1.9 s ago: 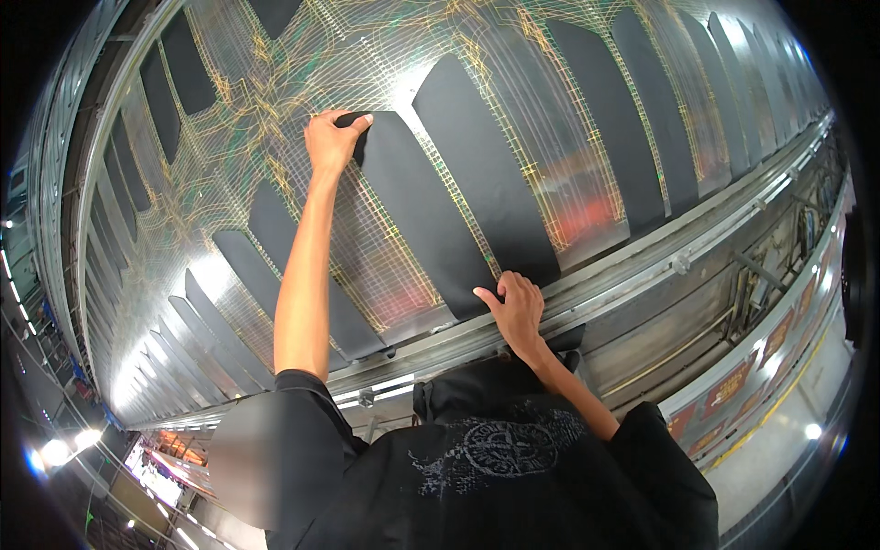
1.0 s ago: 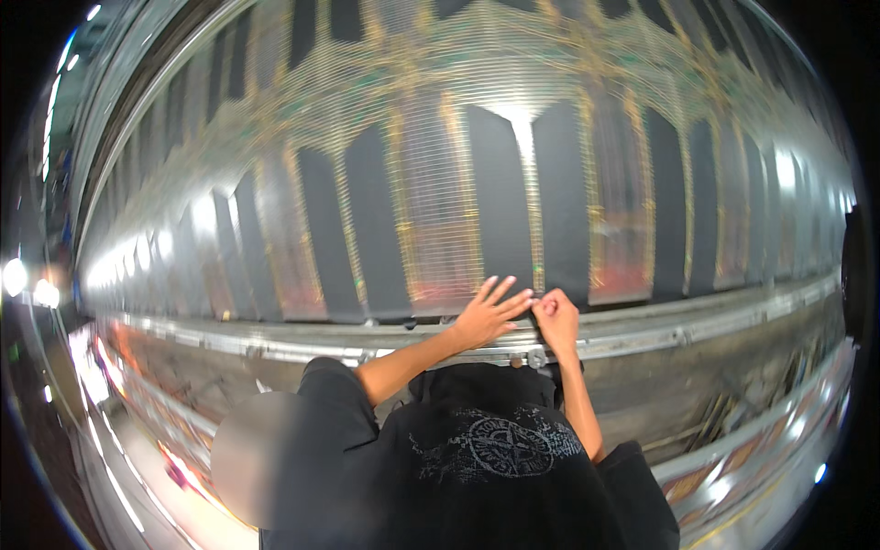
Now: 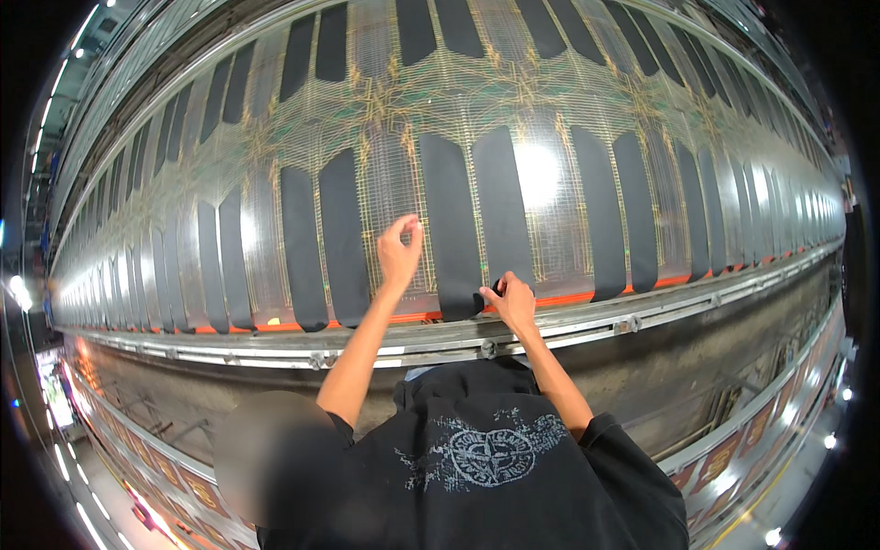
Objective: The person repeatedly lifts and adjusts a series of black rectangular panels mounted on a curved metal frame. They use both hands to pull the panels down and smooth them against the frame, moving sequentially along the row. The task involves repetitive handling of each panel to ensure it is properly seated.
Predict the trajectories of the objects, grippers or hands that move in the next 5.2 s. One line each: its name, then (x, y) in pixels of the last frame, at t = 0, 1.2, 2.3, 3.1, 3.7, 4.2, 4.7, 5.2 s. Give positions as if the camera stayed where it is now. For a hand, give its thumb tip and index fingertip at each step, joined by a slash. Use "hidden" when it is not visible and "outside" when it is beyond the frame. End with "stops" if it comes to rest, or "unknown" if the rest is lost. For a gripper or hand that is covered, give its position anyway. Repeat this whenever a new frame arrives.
left hand: (419, 226)/(416, 215) (418, 198)/(416, 192) (436, 151)/(429, 148) (441, 150)/(443, 143) (486, 273)/(490, 243) (466, 332)/(471, 311) (350, 316)/(357, 314) (283, 302)/(291, 298)
right hand: (484, 292)/(505, 293) (477, 301)/(498, 297) (476, 303)/(496, 299) (476, 301)/(497, 297) (478, 302)/(498, 296) (478, 306)/(502, 299) (451, 305)/(471, 291) (340, 312)/(359, 307)

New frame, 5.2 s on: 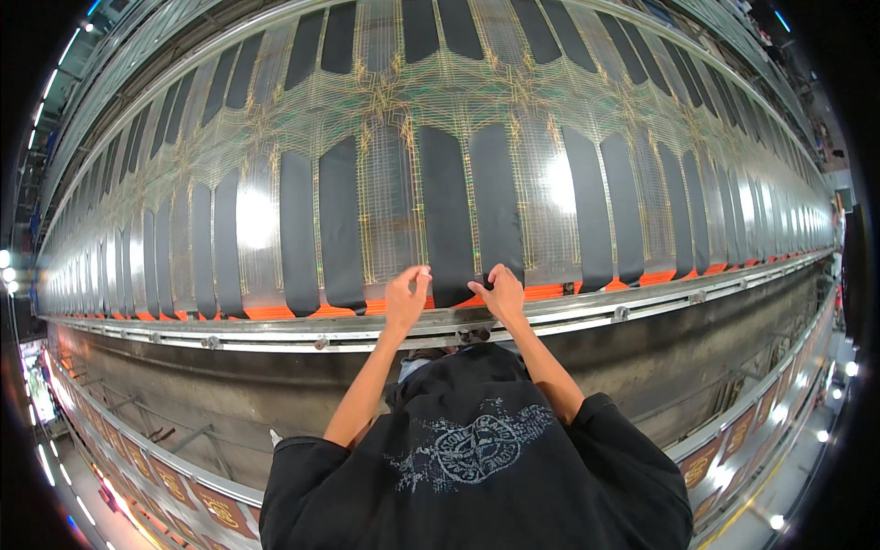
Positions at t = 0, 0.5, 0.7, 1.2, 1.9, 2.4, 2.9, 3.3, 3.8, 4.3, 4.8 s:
black fabric panel: (447, 216) (440, 209) (445, 214) (443, 208) (444, 194) (446, 204) stops
left hand: (425, 271)/(426, 268) (403, 157)/(392, 156) (421, 147)/(402, 150) (433, 147)/(420, 149) (424, 142)/(414, 144) (431, 144)/(415, 151) (430, 143)/(419, 150) (433, 142)/(416, 149) (430, 142)/(415, 149) (431, 142)/(415, 145) (449, 164)/(457, 144)

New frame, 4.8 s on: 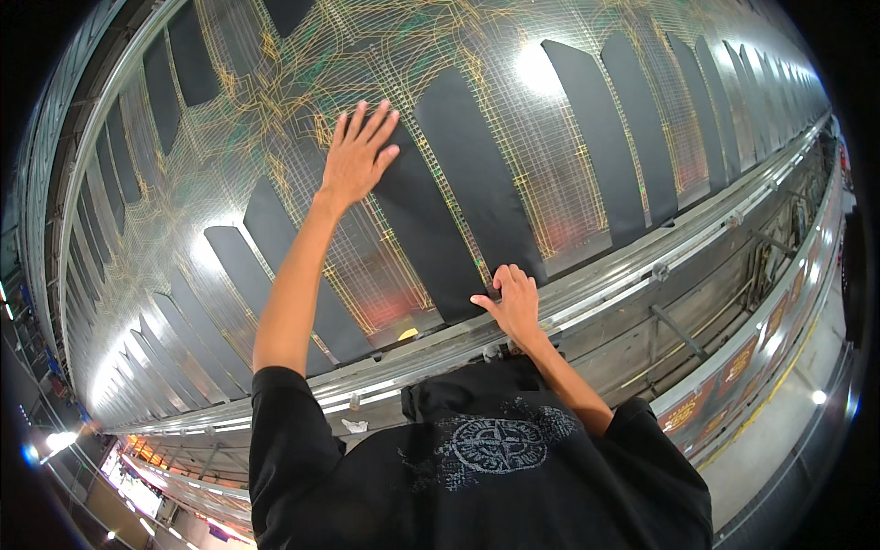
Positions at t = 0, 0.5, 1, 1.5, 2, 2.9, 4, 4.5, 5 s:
black fabric panel: (424, 220) (423, 220) (423, 247) (425, 232) (426, 232) (426, 231) (427, 196) (445, 201) (445, 201)
black fabric panel: (242, 272) (242, 272) (242, 272) (242, 272) (242, 272) (242, 272) (242, 272) (242, 272) (257, 326)
left hand: (398, 149)/(398, 115) (395, 153)/(399, 121) (390, 152)/(395, 121) (394, 153)/(397, 121) (394, 154)/(397, 122) (396, 156)/(395, 124) (473, 298)/(472, 269) (323, 379)/(322, 370) (243, 285)/(248, 278)
right hand: (475, 299)/(499, 286) (482, 302)/(487, 300) (471, 347)/(493, 359) (482, 306)/(497, 323) (482, 305)/(496, 320) (480, 305)/(494, 320) (489, 293)/(487, 276) (367, 353)/(387, 345) (335, 342)/(352, 341)

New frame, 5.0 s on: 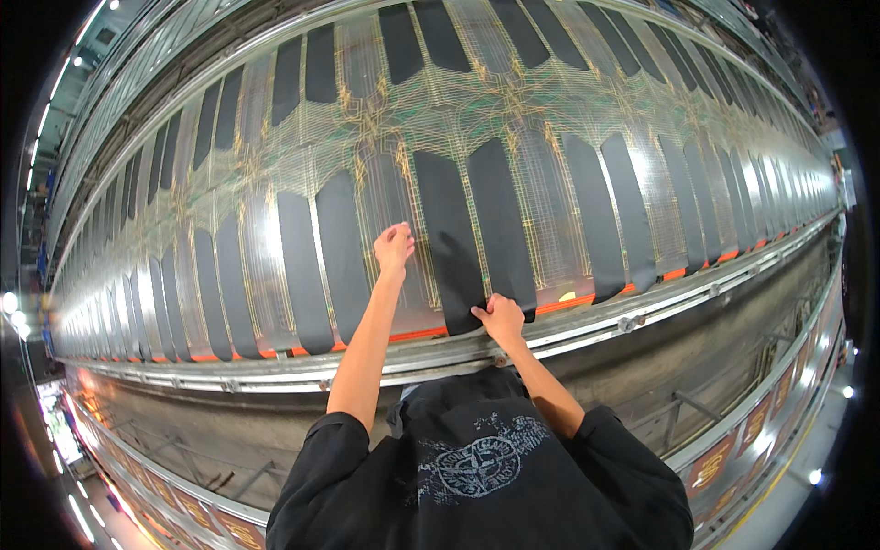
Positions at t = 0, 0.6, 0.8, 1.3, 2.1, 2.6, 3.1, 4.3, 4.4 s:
left hand: (406, 224)/(404, 226) (434, 178)/(421, 184) (435, 193)/(420, 196) (418, 179)/(406, 180) (425, 180)/(411, 180) (424, 179)/(412, 180) (447, 196)/(453, 172) (445, 204)/(449, 179) (444, 205)/(448, 180)
right hand: (473, 310)/(491, 313) (473, 318)/(492, 319) (471, 318)/(490, 319) (472, 316)/(490, 317) (474, 319)/(491, 320) (474, 318)/(493, 320) (473, 320)/(491, 320) (472, 323)/(477, 337) (470, 323)/(475, 336)

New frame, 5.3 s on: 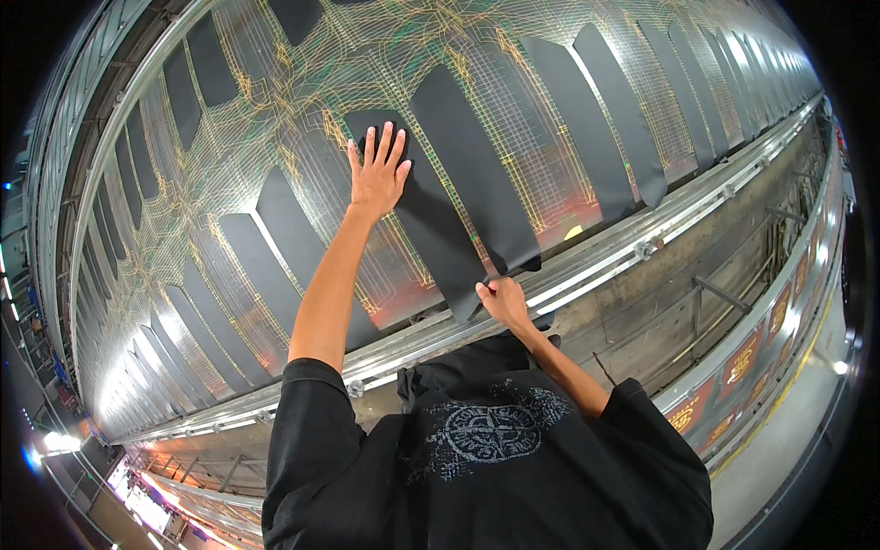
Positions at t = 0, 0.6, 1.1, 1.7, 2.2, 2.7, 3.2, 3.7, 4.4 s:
black fabric panel: (429, 220) (416, 204) (427, 223) (426, 218) (424, 217) (410, 196) (422, 198) stops
left hand: (407, 162)/(402, 131) (453, 264)/(456, 232) (416, 188)/(415, 157) unknown
right hand: (478, 285)/(491, 297) (476, 287)/(494, 301) (475, 290)/(482, 301) (475, 285)/(486, 295) (474, 286)/(489, 295) (466, 284)/(474, 277) (465, 286)/(464, 277) (404, 338)/(418, 332) (304, 342)/(295, 308)

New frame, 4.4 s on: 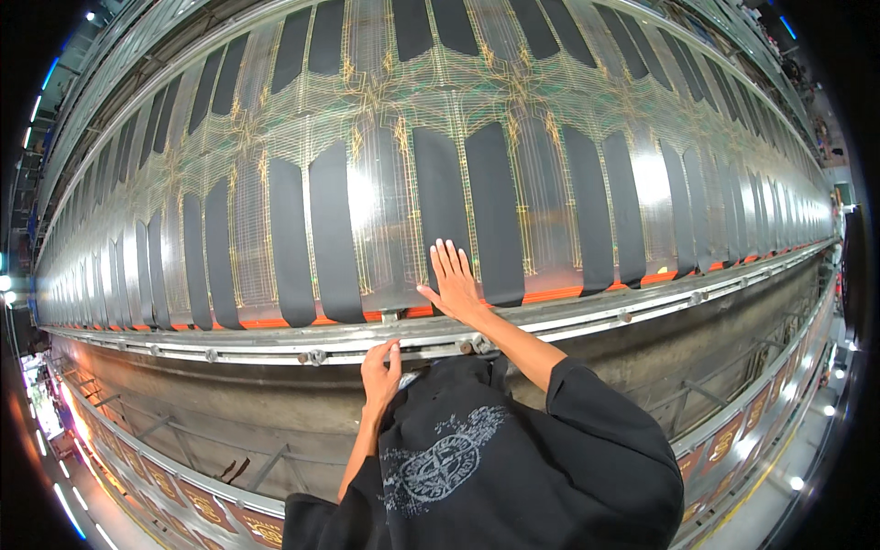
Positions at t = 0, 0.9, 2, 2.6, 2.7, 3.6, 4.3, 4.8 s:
black fabric panel: (290, 242) (290, 242) (292, 239) (286, 239) (287, 240) (275, 227) (238, 282) (287, 230)
left hand: (395, 348)/(395, 342) (336, 341)/(340, 336) (254, 226)/(259, 222) (286, 180)/(286, 174) (282, 187)/(281, 184) (265, 170)/(266, 166) (202, 264)/(205, 260) (287, 166)/(287, 164)
right hand: (421, 287)/(436, 248) (414, 209)/(427, 178) (321, 312)/(337, 320) (318, 320)/(333, 327) (318, 319)/(333, 327) (316, 318)/(331, 327) (319, 318)/(332, 323) (318, 321)/(332, 330)

